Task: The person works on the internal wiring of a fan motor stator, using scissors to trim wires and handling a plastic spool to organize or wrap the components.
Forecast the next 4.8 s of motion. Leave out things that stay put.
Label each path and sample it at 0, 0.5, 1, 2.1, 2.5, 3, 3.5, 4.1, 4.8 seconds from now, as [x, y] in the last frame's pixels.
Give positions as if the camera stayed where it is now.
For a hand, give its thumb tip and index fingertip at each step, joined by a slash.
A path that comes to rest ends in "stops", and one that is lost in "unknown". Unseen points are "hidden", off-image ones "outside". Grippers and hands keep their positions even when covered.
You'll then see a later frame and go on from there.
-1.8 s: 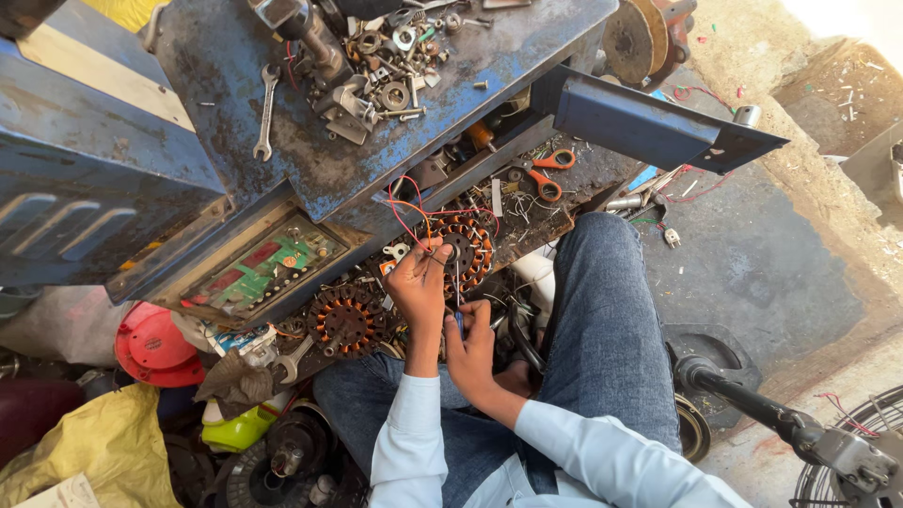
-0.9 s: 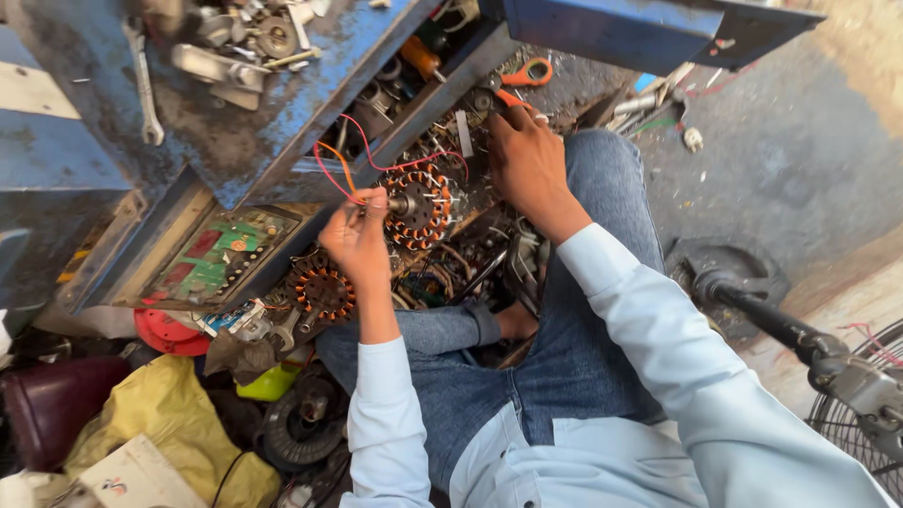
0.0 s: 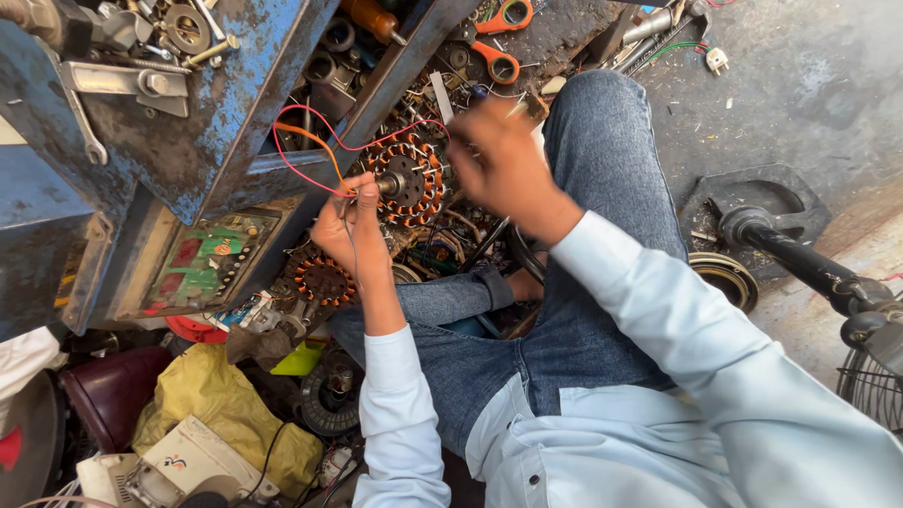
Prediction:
fan motor stator with red and orange lead wires: [404, 181] [406, 181] [412, 180] [420, 175] [419, 178] [391, 182] [367, 194] [359, 194] [372, 203]
left hand: [371, 183]/[362, 177] [389, 194]/[372, 183] [388, 213]/[369, 198] [381, 196]/[376, 194] [389, 193]/[385, 193] [389, 208]/[385, 208] [387, 210]/[384, 206] [384, 199]/[384, 190] [430, 180]/[410, 165]
right hand: [457, 152]/[456, 129] [429, 213]/[426, 167] [435, 208]/[433, 165] [441, 192]/[429, 160] [439, 193]/[429, 172] [430, 189]/[423, 172] [425, 192]/[426, 170] [431, 184]/[423, 161] [429, 198]/[408, 175]

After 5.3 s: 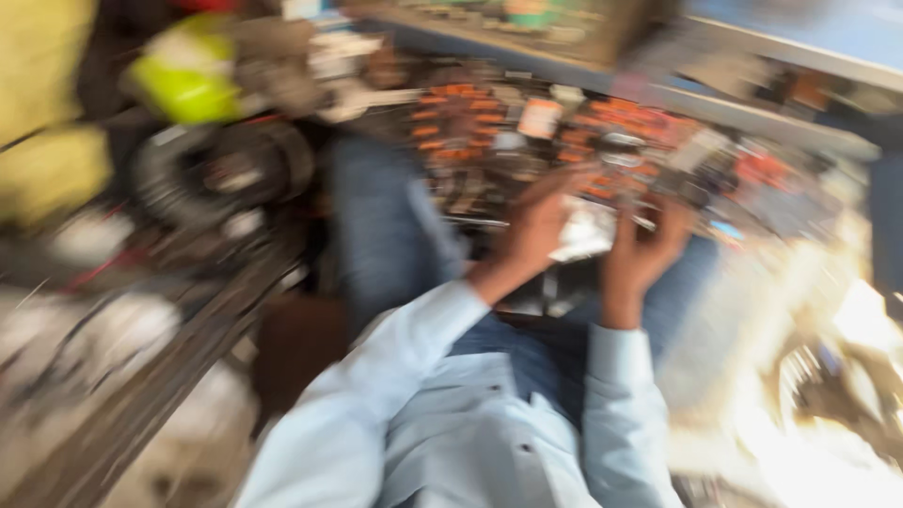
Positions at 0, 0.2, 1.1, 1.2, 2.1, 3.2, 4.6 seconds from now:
fan motor stator with red and orange lead wires: [615, 147] [615, 147] [601, 135] [601, 136] [616, 134] [641, 140] [599, 142]
left hand: [574, 209]/[590, 175] [577, 206]/[573, 198] [575, 198]/[569, 194] [574, 198]/[569, 195] [641, 177]/[648, 137] [664, 145]/[674, 132] [585, 186]/[598, 178]
right hand: [625, 204]/[642, 198] [629, 196]/[639, 191] [614, 179]/[619, 179] [624, 174]/[626, 178] [590, 184]/[601, 172] [597, 191]/[607, 169] [607, 193]/[594, 202]

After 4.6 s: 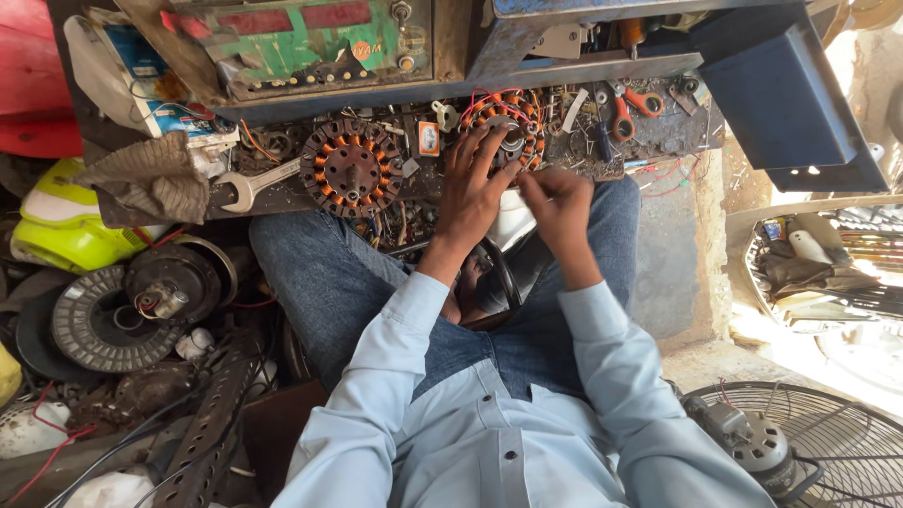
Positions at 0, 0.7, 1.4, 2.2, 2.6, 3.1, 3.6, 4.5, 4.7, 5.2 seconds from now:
fan motor stator with red and orange lead wires: [502, 131] [503, 127] [503, 123] [504, 122] [507, 122] [508, 123] [507, 119] [501, 109] [501, 112] [502, 117]
left hand: [507, 173]/[516, 162] [503, 168]/[516, 155] [508, 161]/[513, 152] [505, 156]/[507, 148] [517, 166]/[521, 153] [515, 157]/[518, 149] [515, 158]/[516, 148] [502, 160]/[510, 144] stops
right hand: [529, 171]/[521, 184] [519, 179]/[528, 168] [516, 165]/[520, 161] [516, 167]/[521, 162] [524, 164]/[528, 161] [571, 149]/[576, 147] [519, 159]/[524, 147] [508, 166]/[515, 153] [513, 163]/[521, 155] [518, 160]/[524, 152]

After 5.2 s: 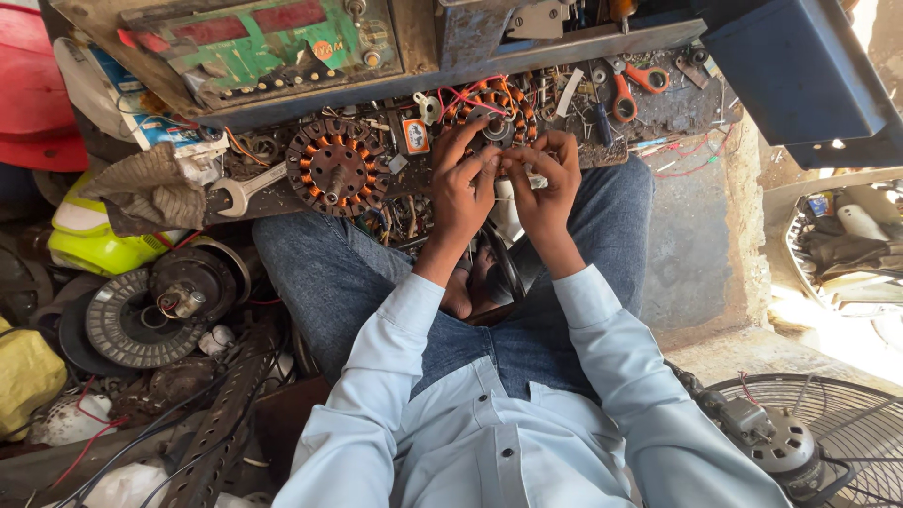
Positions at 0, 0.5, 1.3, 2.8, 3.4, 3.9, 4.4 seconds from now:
fan motor stator with red and orange lead wires: [487, 117] [486, 115] [484, 116] [482, 118] [501, 124] stops
left hand: [494, 157]/[496, 149] [497, 159]/[497, 151] [489, 166]/[494, 153] [492, 165]/[493, 148] [496, 162]/[499, 150] [500, 185]/[494, 177] [508, 255]/[503, 240]
right hand: [506, 160]/[510, 153] [502, 160]/[507, 152] [500, 164]/[506, 156] [502, 163]/[505, 158] [597, 126]/[607, 126] [683, 8]/[679, 2] [692, 6]/outside

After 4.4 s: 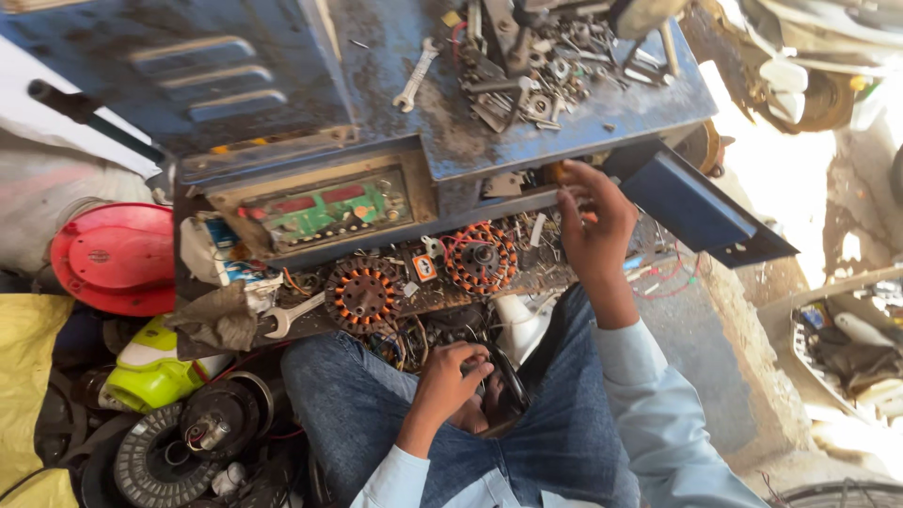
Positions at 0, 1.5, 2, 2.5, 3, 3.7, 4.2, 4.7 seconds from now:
orange-handled scissors: [571, 233] [571, 233] [571, 233] [571, 233] [571, 233] [571, 233] [569, 220] [590, 238]
left hand: [489, 365]/[484, 353] [485, 368]/[480, 356] [486, 371]/[481, 359] [486, 371]/[480, 360] [483, 368]/[478, 357] [468, 343]/[481, 333] [458, 340]/[459, 334] [452, 340]/[468, 352]
right hand: [561, 186]/[566, 175] [459, 18]/[458, 12] [474, 4]/outside [476, 30]/[471, 6] [470, 6]/outside [493, 366]/[525, 367] [581, 239]/[586, 222] [592, 257]/[594, 235]

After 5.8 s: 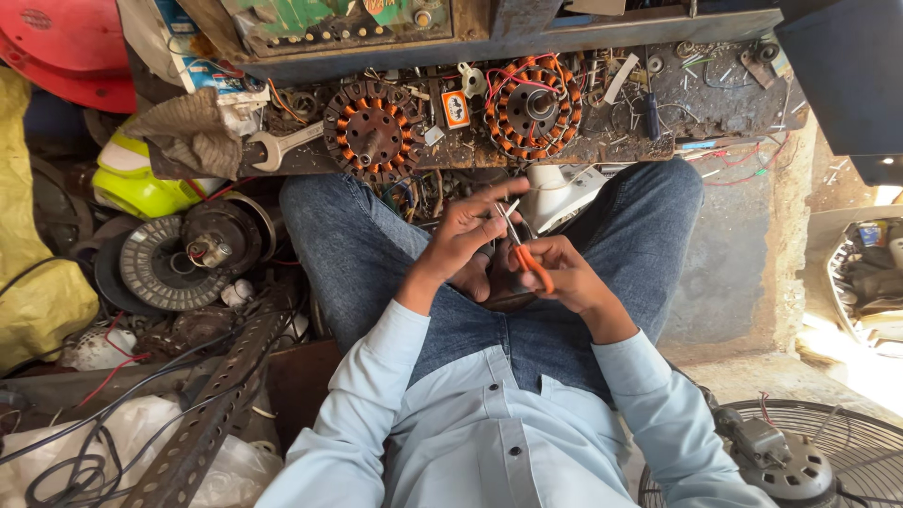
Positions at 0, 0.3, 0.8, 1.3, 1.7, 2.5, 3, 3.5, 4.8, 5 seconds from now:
orange-handled scissors: [522, 254] [529, 246] [539, 241] [552, 234] [551, 236] [514, 246] [500, 256] [513, 252] [540, 238] [544, 237]
long white insulation sleeve: [506, 213] [507, 215] [506, 218] hidden hidden [491, 223] [495, 225] [487, 229] hidden hidden
left hand: [503, 226]/[504, 234] [504, 217]/[509, 231] [504, 217]/[510, 231] [478, 173]/[474, 177] [469, 160]/[460, 156] [483, 232]/[489, 233] [483, 228]/[486, 233] [490, 230]/[490, 240] [454, 164]/[451, 165] [459, 158]/[450, 151]
right hand: [522, 279]/[512, 269] [537, 270]/[515, 267] [551, 255]/[530, 265] [565, 256]/[538, 259] [555, 256]/[532, 256] [514, 275]/[507, 253] [498, 284]/[494, 261] [519, 271]/[511, 275] [554, 252]/[526, 260] [559, 254]/[528, 261]

